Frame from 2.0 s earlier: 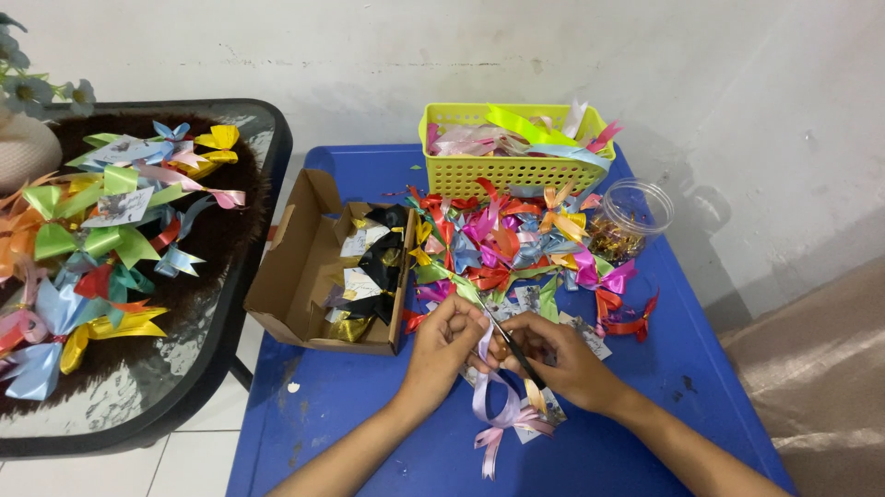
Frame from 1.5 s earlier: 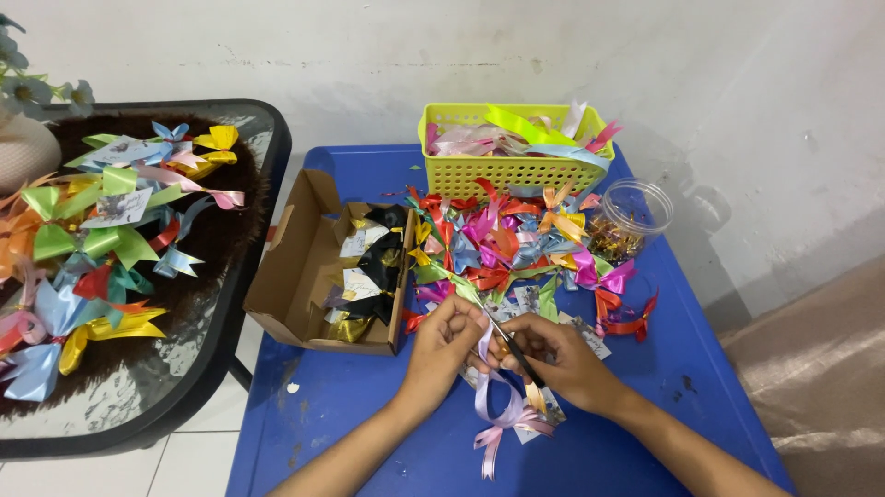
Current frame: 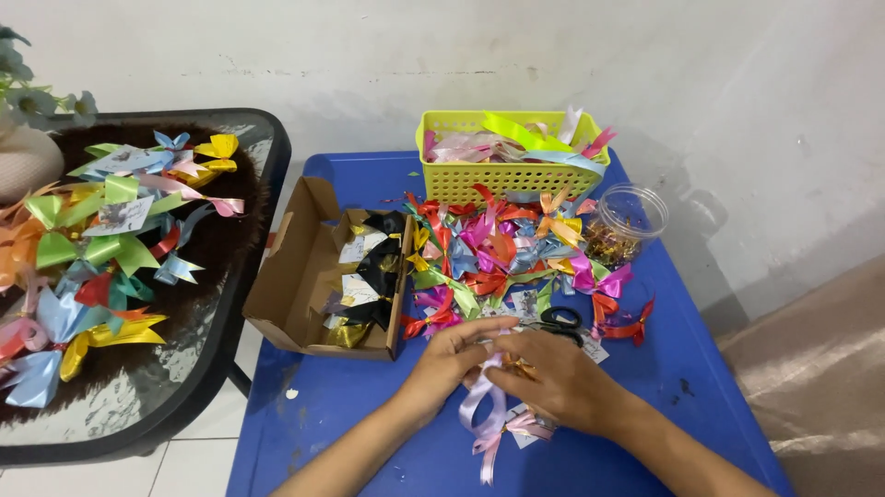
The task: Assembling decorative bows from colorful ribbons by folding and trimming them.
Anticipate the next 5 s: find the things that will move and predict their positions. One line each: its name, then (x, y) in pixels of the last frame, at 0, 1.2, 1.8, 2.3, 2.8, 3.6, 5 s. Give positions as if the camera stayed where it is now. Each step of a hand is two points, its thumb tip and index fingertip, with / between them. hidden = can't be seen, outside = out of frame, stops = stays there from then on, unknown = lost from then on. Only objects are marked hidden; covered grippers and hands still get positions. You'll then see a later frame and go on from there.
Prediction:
lavender satin ribbon: (485, 393) (499, 344) (505, 335) (501, 324) (495, 326) (500, 351) (503, 351)
left hand: (497, 349)/(517, 321) (507, 358)/(513, 334) (495, 338)/(489, 336) (502, 344)/(498, 331) (494, 339)/(494, 323) (507, 349)/(499, 344) (507, 348)/(498, 348)
right hand: (495, 377)/(488, 350) (516, 358)/(516, 357) (532, 340)/(533, 336) (520, 343)/(531, 345) (513, 349)/(518, 350) (509, 357)/(506, 344) (511, 348)/(510, 344)

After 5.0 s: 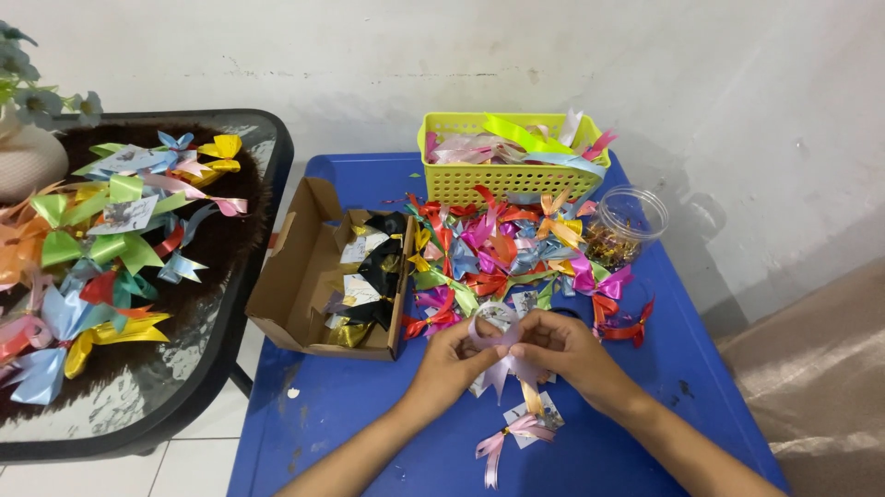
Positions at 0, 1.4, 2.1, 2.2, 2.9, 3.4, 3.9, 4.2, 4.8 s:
left hand: (508, 349)/(499, 348) (507, 364)/(501, 366) (512, 358)/(514, 352) (513, 359)/(509, 360) (511, 350)/(512, 344) (506, 348)/(506, 340) (504, 348)/(506, 336) (505, 347)/(504, 347) (503, 361)/(496, 370)
right hand: (512, 348)/(510, 344) (533, 329)/(524, 344) (515, 348)/(515, 347) (521, 339)/(518, 341) (512, 347)/(525, 346) (511, 353)/(517, 343) (511, 352)/(514, 338) (513, 350)/(517, 345) (525, 341)/(515, 353)

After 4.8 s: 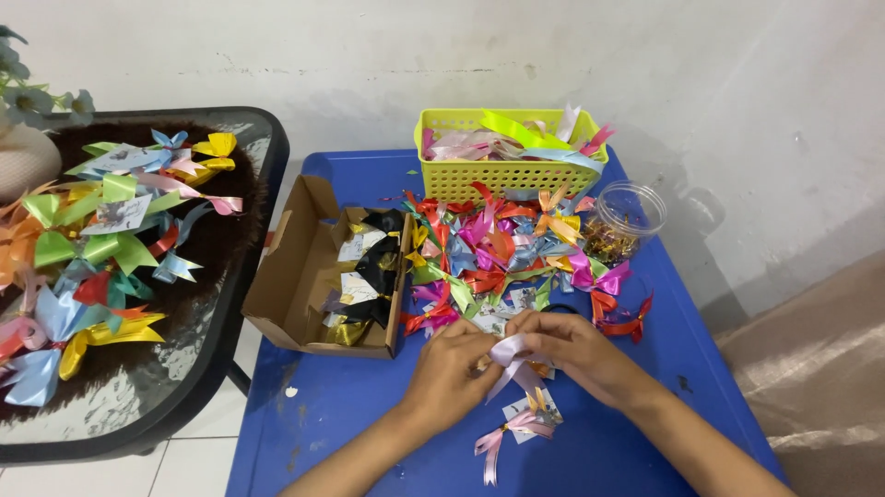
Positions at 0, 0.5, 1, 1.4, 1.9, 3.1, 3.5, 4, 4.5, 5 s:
lavender satin ribbon: (512, 360) (509, 368) (509, 370) (508, 373) (508, 372) (517, 370) (513, 349) (512, 343) stops
left hand: (502, 359)/(495, 369) (498, 362)/(512, 351) (507, 359)/(513, 352) (500, 362)/(513, 353) (503, 349)/(516, 351) (516, 363)/(517, 363) (505, 347)/(507, 343) stops
right hand: (523, 339)/(513, 351) (510, 354)/(516, 359) (510, 355)/(515, 353) (509, 361)/(512, 355) (513, 357)/(516, 349) (511, 352)/(508, 332) (510, 363)/(498, 316) (509, 361)/(501, 314) (508, 360)/(501, 316) (516, 337)/(506, 313)

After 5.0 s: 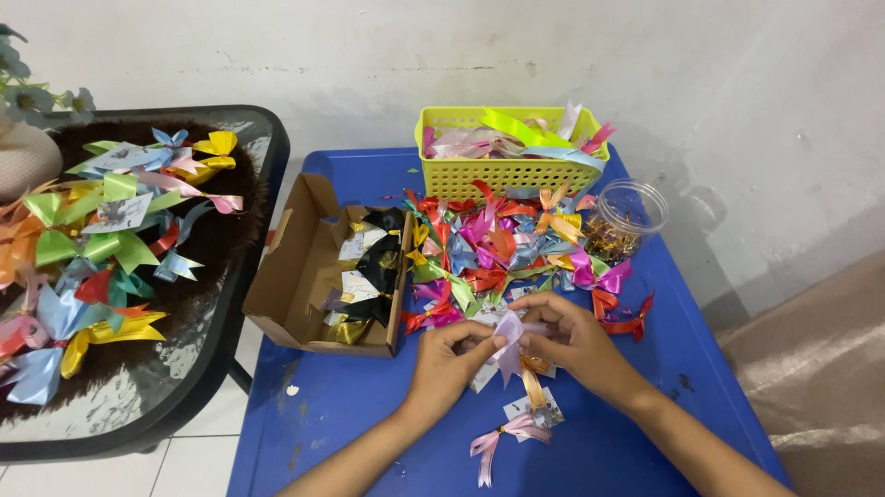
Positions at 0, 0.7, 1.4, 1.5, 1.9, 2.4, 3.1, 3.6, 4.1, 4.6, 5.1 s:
lavender satin ribbon: (512, 340) (511, 339) (511, 334) (510, 334) (509, 335) (507, 334) (511, 343) (517, 350) (524, 360) stops
gold twist tie: hidden hidden hidden hidden hidden (633, 190) (510, 314) (513, 319) (512, 326) (515, 328) (520, 329)
left hand: (506, 341)/(505, 339) (502, 339)/(501, 339) (500, 336)/(499, 336) (500, 337)/(498, 334) (500, 336)/(499, 336) (494, 332)/(497, 328) (497, 340)/(498, 333) (501, 346)/(504, 341) (510, 354)/(512, 351) (514, 357)/(515, 358) (516, 358)/(516, 358)
right hand: (517, 336)/(506, 311) (545, 298)/(531, 289) (641, 197)/(633, 188) (651, 183)/(646, 179) (600, 197)/(640, 249) (630, 205)/(619, 189) (522, 310)/(511, 306) (524, 313)/(522, 292) (523, 312)/(519, 304) (524, 312)/(523, 296) (524, 312)/(522, 304)

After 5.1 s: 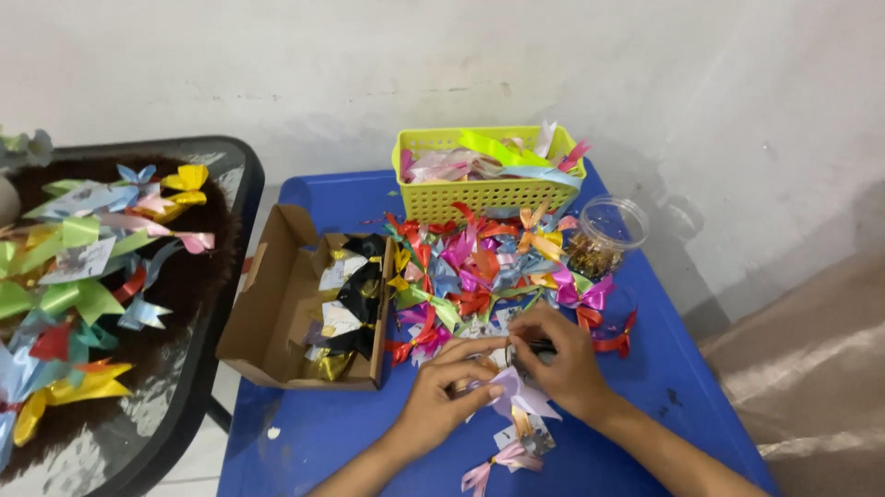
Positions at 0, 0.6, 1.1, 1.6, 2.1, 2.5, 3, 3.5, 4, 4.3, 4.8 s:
lavender satin ribbon: (516, 393) (507, 376) (508, 380) (487, 353) (476, 343) (475, 343) (468, 340) (484, 351) (489, 358) (490, 365) (493, 369)
gold twist tie: (507, 355) (503, 343) (502, 344) hidden hidden hidden (490, 349) (486, 363) stops
left hand: (504, 386)/(505, 385) (493, 375)/(497, 371) (494, 379)/(497, 373) (472, 358)/(474, 347) (458, 345)/(459, 343) (458, 344)/(459, 343) (452, 340)/(455, 339) (469, 351)/(469, 347) (482, 361)/(473, 334) (487, 368)/(478, 333) (487, 376)/(478, 333)
right hand: (510, 336)/(507, 329) (508, 337)/(500, 328) (511, 344)/(523, 344) (498, 357)/(498, 343) (505, 344)/(505, 340) (503, 346)/(498, 334) (497, 355)/(496, 351) (487, 367)/(484, 352) (487, 373)/(489, 337) (487, 375)/(482, 345) (484, 379)/(480, 349)

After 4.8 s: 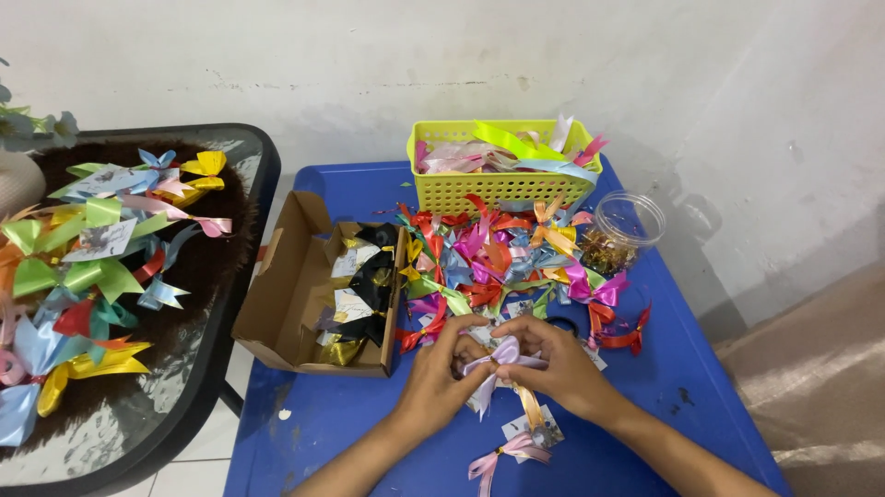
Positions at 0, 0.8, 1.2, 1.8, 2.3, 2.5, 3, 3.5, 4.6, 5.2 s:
lavender satin ribbon: (502, 360) (498, 366) (498, 373) (496, 371) (498, 372) (500, 372) (497, 368) (491, 354) (485, 356) (493, 384)
gold twist tie: (495, 362) (498, 369) (500, 368) (499, 361) (498, 361) (498, 361) (496, 357) (487, 349) (480, 338) (494, 358)
left hand: (496, 368)/(488, 325) (499, 370)/(490, 326) (498, 376)/(498, 331) (492, 370)/(497, 330) (496, 375)/(500, 334) (497, 374)/(500, 345) (502, 366)/(499, 363) (489, 352)/(486, 356) (483, 344)/(481, 346) (506, 364)/(501, 373)
right hand: (493, 370)/(490, 340) (498, 371)/(492, 347) (498, 376)/(493, 367) (501, 372)/(497, 359) (498, 372)/(505, 372) (498, 371)/(505, 372) (495, 369)/(504, 365) (506, 357)/(496, 351) (501, 368)/(485, 370) (501, 357)/(492, 355)

